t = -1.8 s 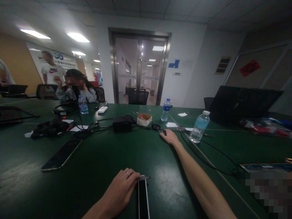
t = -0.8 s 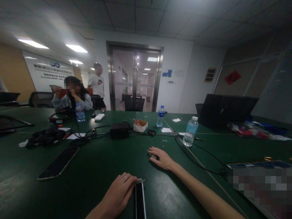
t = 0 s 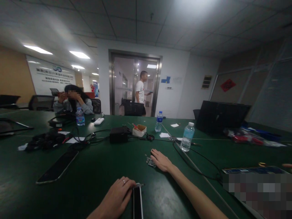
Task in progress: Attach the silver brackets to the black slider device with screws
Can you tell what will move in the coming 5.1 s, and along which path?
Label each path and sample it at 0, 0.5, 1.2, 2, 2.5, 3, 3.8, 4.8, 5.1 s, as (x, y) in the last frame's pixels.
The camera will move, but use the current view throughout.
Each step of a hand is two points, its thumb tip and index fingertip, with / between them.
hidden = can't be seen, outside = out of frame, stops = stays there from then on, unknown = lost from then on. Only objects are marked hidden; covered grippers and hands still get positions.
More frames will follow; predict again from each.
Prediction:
bunch of small silver screws: (148, 158) (149, 162) (149, 161) (156, 173) (157, 170) stops
right hand: (151, 156)/(151, 151) (150, 171)/(150, 161) (147, 153)/(150, 149) (159, 171)/(154, 171) (169, 172)/(165, 171) (170, 178)/(171, 183) (170, 179)/(170, 180) (169, 181)/(170, 184) (169, 182)/(169, 184)

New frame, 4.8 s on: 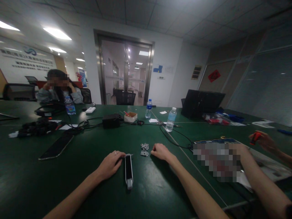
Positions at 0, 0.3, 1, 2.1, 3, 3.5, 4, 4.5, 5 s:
black slider device with silver frame: (129, 170) (129, 170) (129, 170) (131, 174) stops
right hand: (153, 152)/(153, 154) (152, 152)/(153, 154) (154, 149)/(153, 150) (139, 157)/(138, 157) (138, 161)/(137, 160) (137, 160)/(136, 159) (135, 160)/(134, 159) (149, 148)/(147, 144) (150, 147)/(147, 146)

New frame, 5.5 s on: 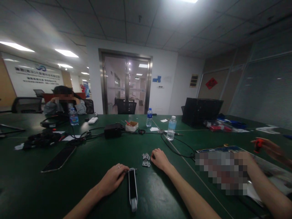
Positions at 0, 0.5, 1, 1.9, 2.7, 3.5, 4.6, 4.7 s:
right hand: (153, 157)/(152, 158) (153, 158)/(152, 159) (155, 161)/(154, 161) (157, 163)/(157, 164) (142, 170)/(142, 170) (141, 171)/(142, 172) (142, 172)/(140, 171) (142, 171)/(139, 170)

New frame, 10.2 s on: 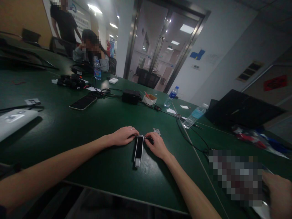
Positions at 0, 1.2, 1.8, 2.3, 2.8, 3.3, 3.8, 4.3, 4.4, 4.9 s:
right hand: (146, 139)/(145, 138) (146, 139)/(145, 139) (146, 139)/(145, 138) (146, 139)/(145, 138) (146, 140)/(145, 139) (146, 141)/(145, 140) (153, 136)/(150, 135) (158, 136)/(153, 133) stops

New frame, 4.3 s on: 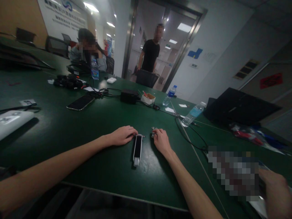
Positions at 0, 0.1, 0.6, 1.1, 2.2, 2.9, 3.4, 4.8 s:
right hand: (156, 135)/(152, 132) (157, 135)/(152, 132) (156, 134)/(151, 132) (158, 135)/(151, 131) (155, 136)/(152, 133) (153, 137)/(152, 136) (153, 138)/(150, 137) (160, 132)/(158, 128)

